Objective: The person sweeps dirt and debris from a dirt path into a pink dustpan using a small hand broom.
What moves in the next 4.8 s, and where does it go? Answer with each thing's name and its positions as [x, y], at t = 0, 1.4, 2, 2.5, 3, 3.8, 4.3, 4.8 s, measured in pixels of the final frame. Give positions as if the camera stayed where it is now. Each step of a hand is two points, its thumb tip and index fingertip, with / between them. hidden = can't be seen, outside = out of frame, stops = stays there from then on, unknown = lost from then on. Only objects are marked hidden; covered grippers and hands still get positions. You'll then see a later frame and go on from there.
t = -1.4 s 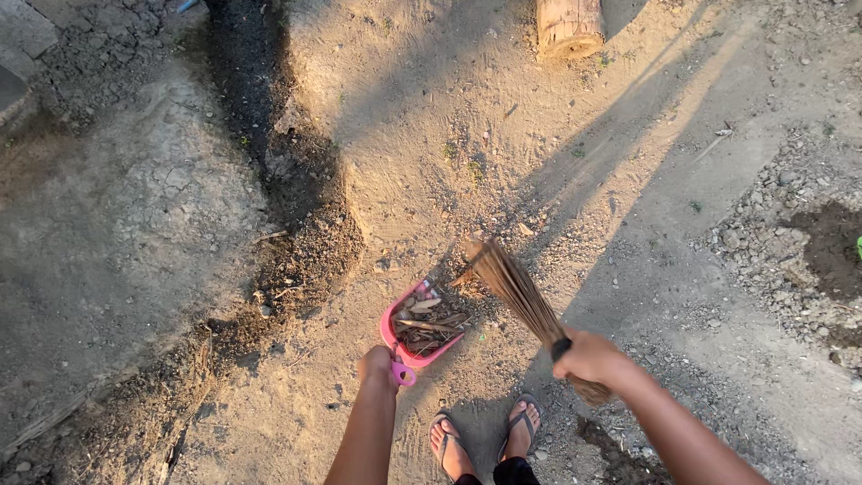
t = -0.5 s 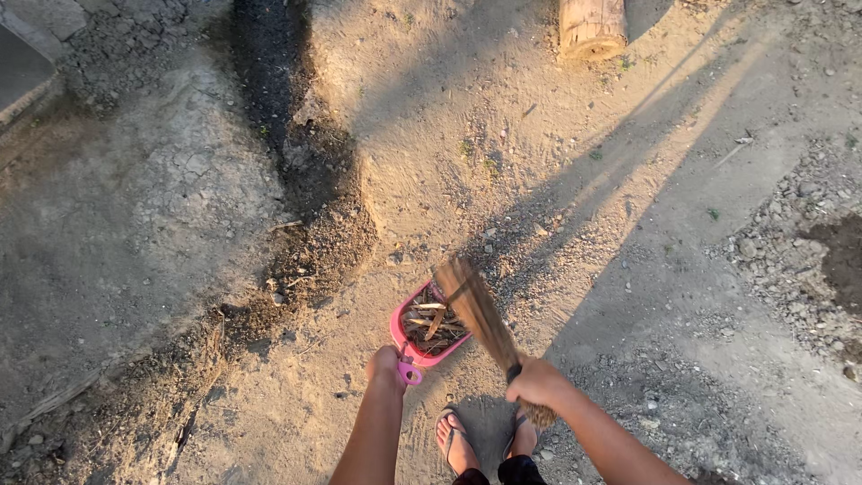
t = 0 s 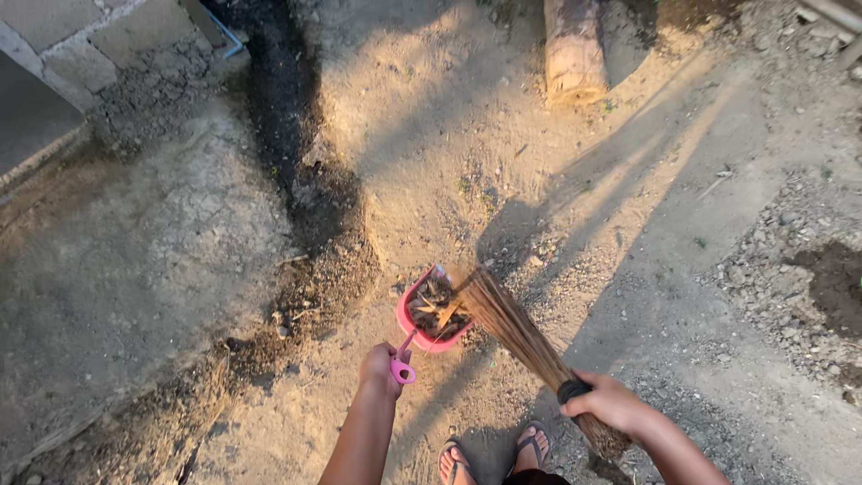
pink dustpan: [431, 317] [414, 51] outside outside outside outside outside outside
brown stick hand broom: [536, 353] [511, 35] outside outside outside outside outside outside
left hand: [391, 349]/[392, 351] [391, 95]/[392, 97] outside outside outside outside outside outside
right hand: [564, 408]/[569, 372] [534, 51]/[530, 67] outside outside outside outside outside outside

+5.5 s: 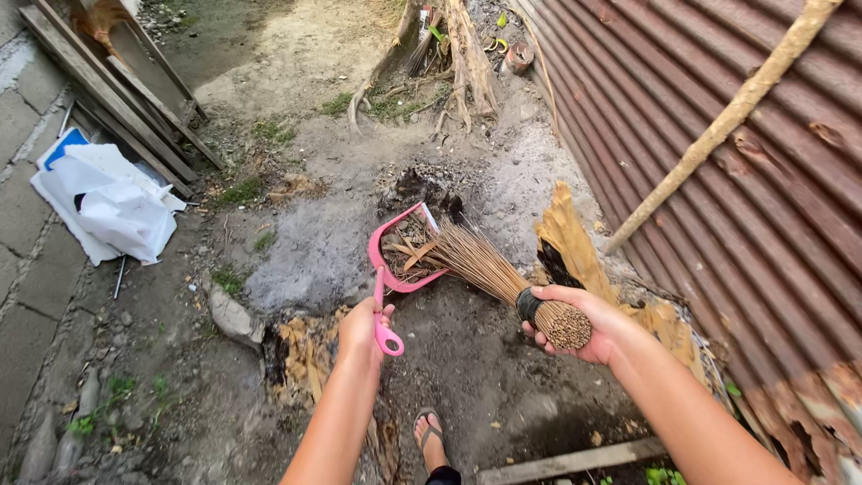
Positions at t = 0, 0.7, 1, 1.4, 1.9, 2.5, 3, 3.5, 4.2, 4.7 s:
pink dustpan: [404, 257] [394, 134] [400, 104] [415, 78] [418, 63] [398, 69] [390, 71] [387, 68] [352, 91] [266, 175]
brown stick hand broom: [509, 284] [473, 135] [469, 102] [475, 91] [484, 104] [480, 114] [475, 131] [478, 130] [431, 116] [353, 177]
left hand: [378, 305]/[381, 304] [375, 163]/[378, 165] [392, 129]/[395, 133] [415, 108]/[412, 114] [422, 116]/[411, 107] [405, 111]/[395, 110] [394, 114]/[387, 115] [392, 113]/[385, 114] [365, 146]/[369, 150] [309, 241]/[312, 243]
right hand: [538, 291]/[530, 296] [494, 132]/[488, 149] [486, 98]/[481, 115] [483, 99]/[482, 108] [491, 121]/[499, 119] [493, 125]/[492, 134] [490, 148]/[494, 148] [490, 138]/[491, 146] [444, 114]/[433, 130] [367, 171]/[364, 188]

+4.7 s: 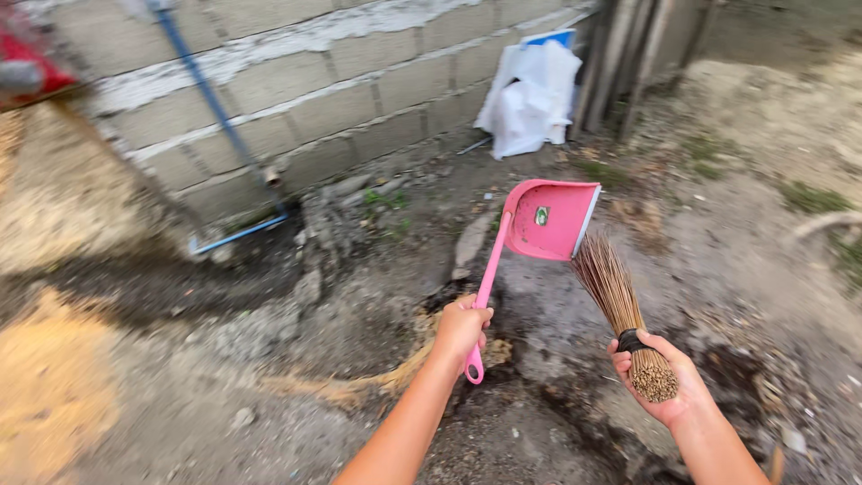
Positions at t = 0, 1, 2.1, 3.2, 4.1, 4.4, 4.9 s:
pink dustpan: [543, 226] [155, 352] outside outside outside outside outside
brown stick hand broom: [624, 315] [275, 314] outside outside outside outside outside
left hand: [489, 311]/[489, 314] [166, 442]/[172, 440] outside outside outside outside outside
right hand: [642, 333]/[618, 335] [285, 311]/[289, 327] outside outside outside outside outside

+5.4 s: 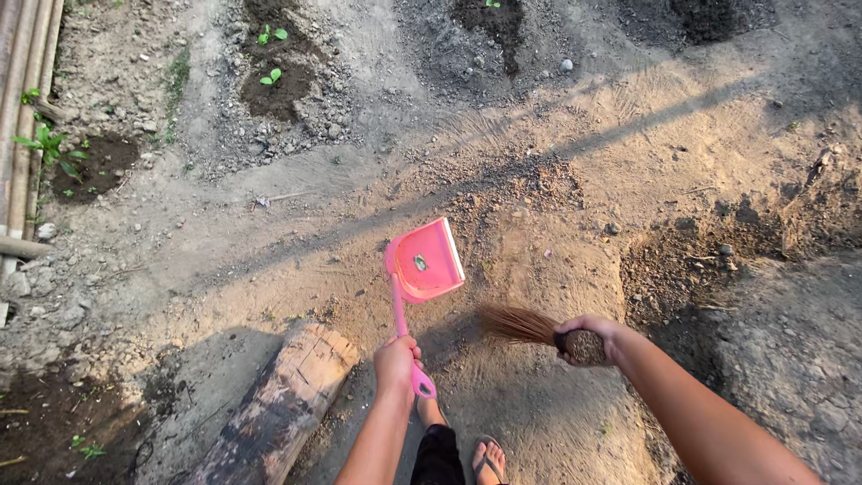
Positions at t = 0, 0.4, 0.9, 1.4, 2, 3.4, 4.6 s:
pink dustpan: [422, 267] [425, 237] [422, 209] [459, 222] [479, 214] [474, 201] [469, 192]
brown stick hand broom: [543, 333] [555, 266] [514, 224] [543, 244] [629, 217] [585, 171] [549, 164]
left hand: [412, 341]/[414, 341] [405, 301]/[406, 303] [398, 258]/[400, 261] [426, 245]/[428, 249] [446, 222]/[448, 224] [448, 223]/[448, 223] [448, 215]/[447, 217]
right hand: [555, 330]/[561, 340] [560, 298]/[560, 306] [521, 237]/[516, 247] [532, 244]/[528, 252] [616, 224]/[613, 237] [604, 189]/[603, 193] [569, 184]/[570, 185]

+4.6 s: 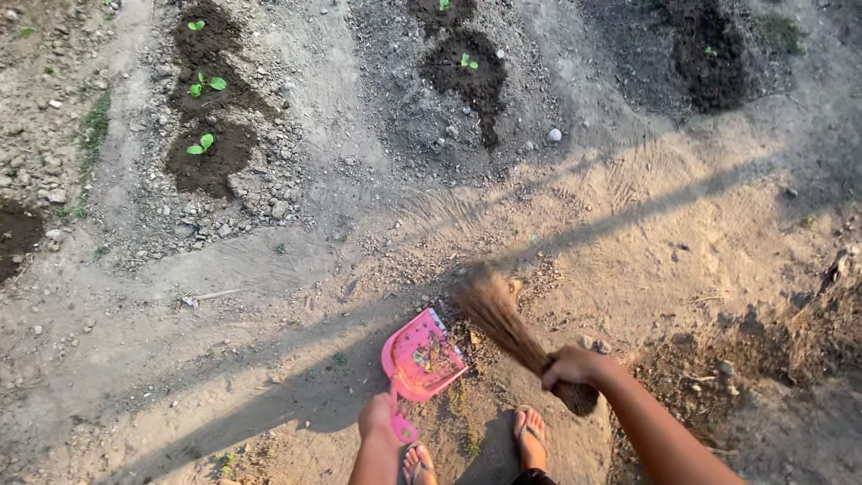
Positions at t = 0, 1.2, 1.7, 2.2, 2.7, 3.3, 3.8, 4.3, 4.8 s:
pink dustpan: [422, 360] [424, 378] [404, 395] [409, 400] [405, 412] [404, 415] [409, 436] [412, 452] [399, 460]
brown stick hand broom: [523, 344] [523, 297] [499, 429] [473, 347] [531, 404] [521, 416] [473, 472] [497, 400] outside
left hand: [393, 397]/[391, 402] [394, 434]/[393, 433] [389, 434]/[386, 434] [389, 442]/[388, 447] [379, 463]/[377, 465] [383, 443]/[387, 443] [405, 463]/[403, 462] outside outside
right hand: [547, 387]/[548, 374] [554, 352]/[549, 325] outside/[545, 421] [494, 403]/[492, 365] [577, 472]/[566, 404] outside/[567, 413] outside [515, 470]/[515, 413] outside

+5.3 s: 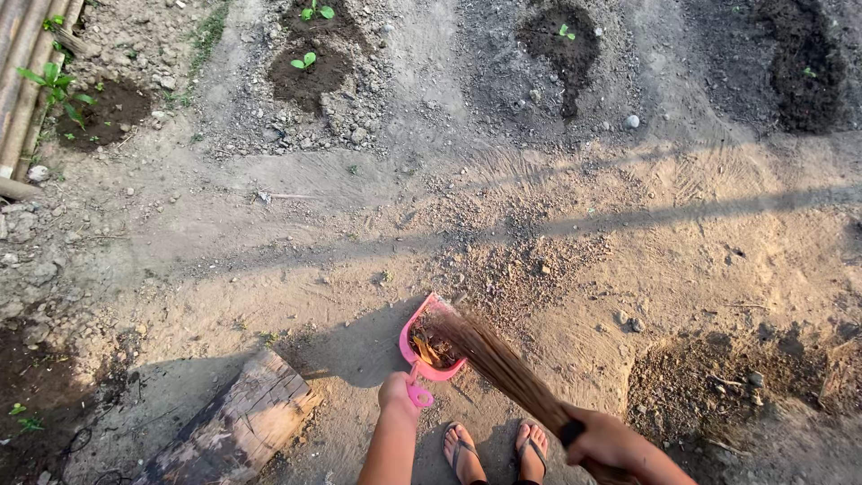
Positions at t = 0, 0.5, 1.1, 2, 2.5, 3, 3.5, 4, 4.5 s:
pink dustpan: [432, 342] [432, 345] [423, 355] [416, 356] [413, 353] [415, 362] [414, 384] [406, 395] [396, 398]
brown stick hand broom: [517, 381] [514, 382] [540, 331] [485, 402] [480, 288] [511, 392] [483, 410] [459, 365] [422, 368]
left hand: [410, 373]/[408, 374] [411, 377]/[414, 376] [399, 393]/[399, 394] [395, 383]/[394, 381] [384, 369]/[386, 371] [391, 390]/[395, 385] [396, 414]/[393, 429] [377, 446]/[376, 446] [373, 442]/[384, 431]
right hand: [573, 460]/[562, 406] [510, 424]/[509, 425] [556, 403]/[572, 360] [538, 459]/[536, 412] [486, 338]/[496, 296] [559, 463]/[554, 399] outside/[512, 421] [493, 432]/[486, 371] [472, 433]/[456, 386]

